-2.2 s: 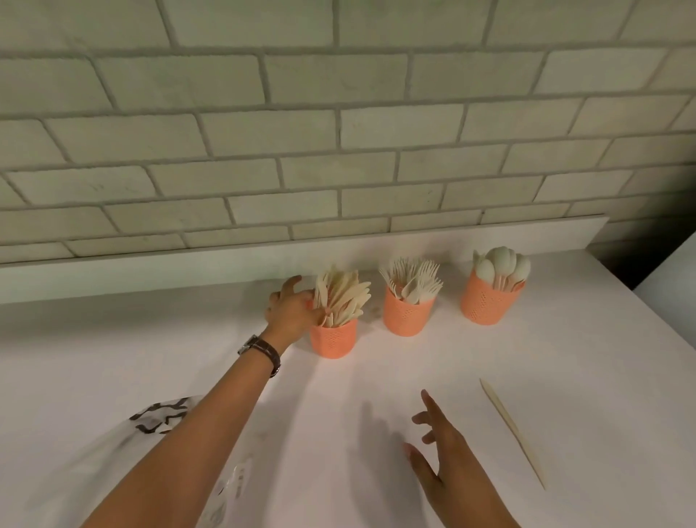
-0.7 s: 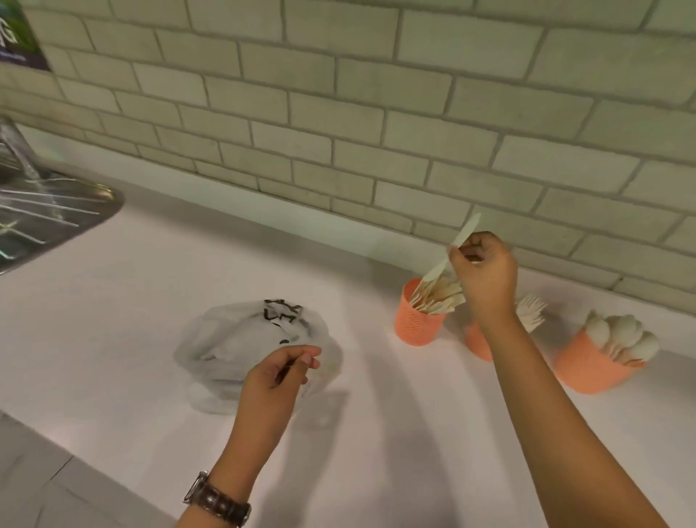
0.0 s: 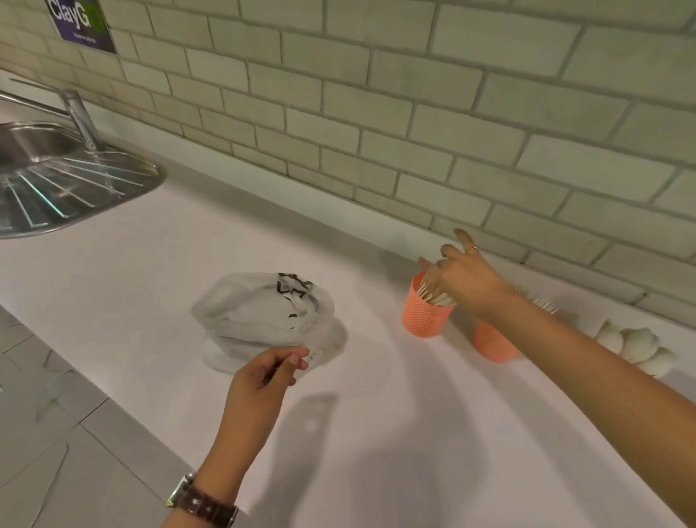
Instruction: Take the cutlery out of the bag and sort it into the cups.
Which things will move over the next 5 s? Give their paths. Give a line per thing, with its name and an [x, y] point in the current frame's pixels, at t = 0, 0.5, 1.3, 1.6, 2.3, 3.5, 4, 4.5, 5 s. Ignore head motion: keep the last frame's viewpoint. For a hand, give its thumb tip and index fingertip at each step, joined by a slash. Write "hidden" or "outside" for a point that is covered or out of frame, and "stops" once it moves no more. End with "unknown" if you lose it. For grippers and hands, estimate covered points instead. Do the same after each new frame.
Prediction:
translucent plastic bag: [266, 321] [266, 321] [270, 331] [268, 354] [271, 330] [256, 313] stops
bunch of white plastic cutlery: hidden hidden [246, 323] [246, 339] [272, 337] [308, 246] [334, 285] [361, 362] [542, 481]
left hand: [291, 357]/[308, 352] [218, 302]/[231, 300] [227, 357]/[209, 285] [225, 376]/[226, 298] [230, 336]/[242, 271] [199, 321]/[216, 265] [223, 299]/[227, 282] [342, 341]/[345, 344] [511, 468]/[513, 462]
right hand: [466, 288]/[437, 264] [372, 329]/[365, 316] [303, 347]/[307, 342] [300, 371]/[323, 346] [292, 332]/[281, 306] [282, 258]/[273, 256] [320, 283]/[306, 287] [338, 349]/[338, 355] [523, 464]/[483, 473]

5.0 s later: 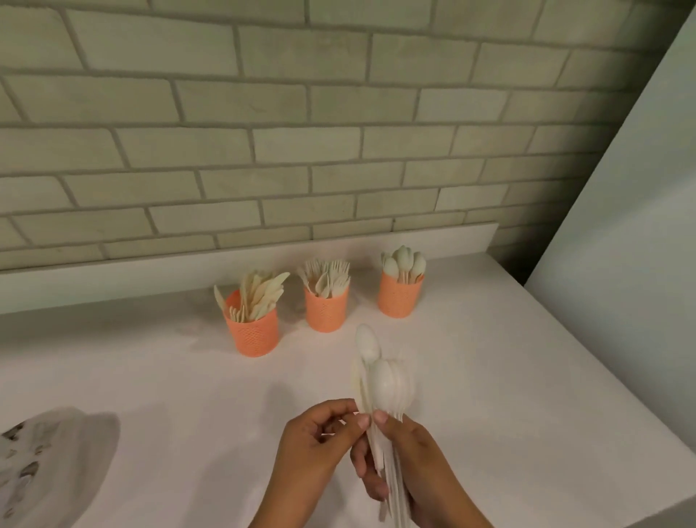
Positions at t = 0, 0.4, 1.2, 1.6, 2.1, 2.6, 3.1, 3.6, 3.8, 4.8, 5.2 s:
bunch of white plastic cutlery: [387, 414] [473, 386] [435, 356] [420, 336] [420, 321] [421, 338] [498, 318] [523, 306] [528, 301] [483, 315] [498, 314]
cream plastic knife: [364, 403] [438, 386] [257, 288] hidden hidden hidden hidden hidden hidden hidden hidden
white plastic spoon: hidden hidden hidden hidden [395, 294] [388, 320] [392, 269] [407, 269] [390, 268] stops
left hand: [368, 420]/[367, 414] [440, 383]/[449, 384] [261, 293]/[263, 289] [241, 289]/[233, 287] [356, 309]/[366, 304] [392, 339]/[405, 330] [400, 282]/[408, 271] [407, 272]/[401, 270] [417, 280]/[397, 265] [491, 336]/[471, 331] [463, 332]/[462, 326]
right hand: [369, 414]/[352, 444] [451, 382]/[438, 407] [415, 373]/[410, 383] [397, 361]/[391, 368] [401, 341]/[386, 351] [395, 360]/[387, 366] [471, 328]/[453, 336] [497, 334]/[493, 329] [502, 330]/[495, 320] [459, 364]/[457, 336] [469, 319]/[461, 342]

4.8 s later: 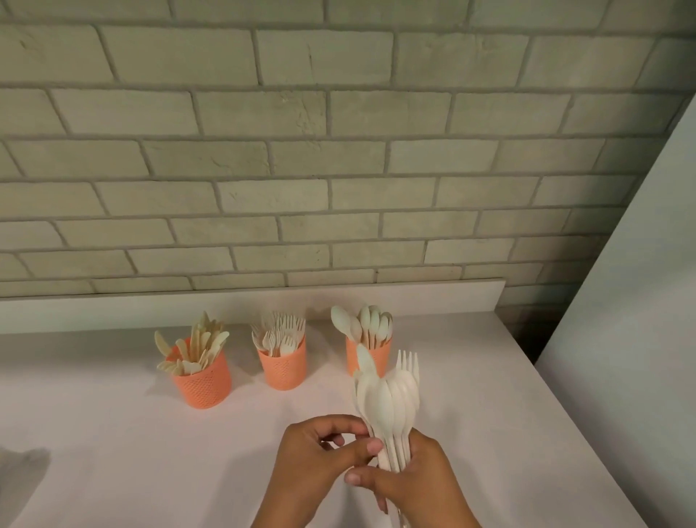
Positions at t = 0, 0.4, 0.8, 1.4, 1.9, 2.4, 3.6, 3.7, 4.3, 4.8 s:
bunch of white plastic cutlery: [391, 419] [408, 422] [418, 425] [430, 431] [418, 434] [481, 407] [433, 402] [427, 405] [386, 425] [476, 414]
few white plastic spoons: hidden [369, 415] [376, 416] [359, 424] [374, 423] [404, 357] hidden hidden hidden hidden
few white plastic spoons: hidden hidden hidden hidden hidden hidden [414, 401] [406, 405] [357, 427] [354, 331]
left hand: [391, 451]/[373, 437] [373, 434]/[368, 428] [385, 440]/[383, 432] [371, 433]/[376, 441] [389, 435]/[390, 436] [405, 353]/[408, 364] [389, 423]/[394, 417] unknown
right hand: [344, 482]/[349, 444] [366, 423]/[354, 452] [381, 426]/[365, 429] [392, 426]/[378, 412] [375, 444]/[393, 500] [436, 396]/[420, 416] [429, 477]/[392, 427] unknown

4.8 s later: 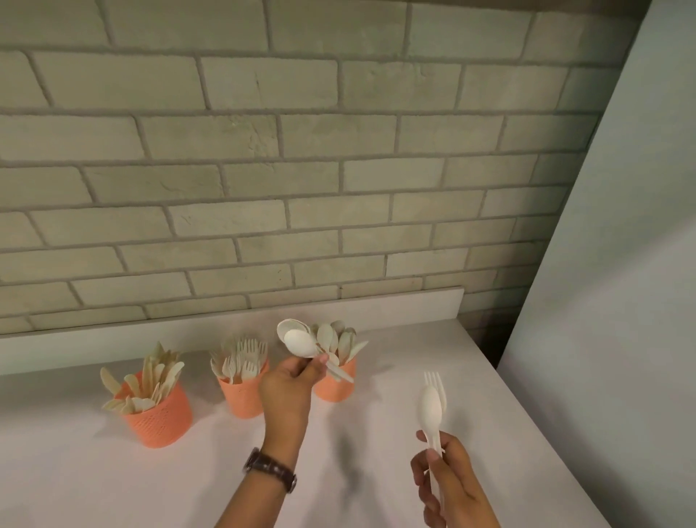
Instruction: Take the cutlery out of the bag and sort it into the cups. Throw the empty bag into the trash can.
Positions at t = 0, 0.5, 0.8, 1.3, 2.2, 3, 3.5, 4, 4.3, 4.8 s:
bunch of white plastic cutlery: [434, 425] [449, 420] [433, 419] hidden hidden hidden hidden hidden hidden hidden
few white plastic spoons: [313, 351] [325, 342] hidden hidden hidden hidden hidden hidden hidden hidden
white plastic spoon: hidden hidden [425, 427] [377, 391] hidden hidden hidden hidden hidden hidden
white plastic fork: hidden hidden [442, 422] [406, 383] [364, 336] [346, 368] [264, 412] [244, 367] hidden hidden
left hand: [326, 358]/[326, 356] [346, 372]/[342, 374] [346, 376]/[332, 357] [289, 423]/[300, 418] [245, 466]/[260, 464] [245, 470]/[260, 472] [129, 491]/[137, 492] outside/[41, 527] outside outside
right hand: [421, 452]/[406, 442] [436, 456]/[433, 453] [425, 447]/[423, 444] [380, 401]/[381, 403] [355, 340]/[359, 347] [337, 377]/[349, 367] [260, 417]/[263, 419] [240, 385]/[243, 385] [188, 436]/[200, 424] outside

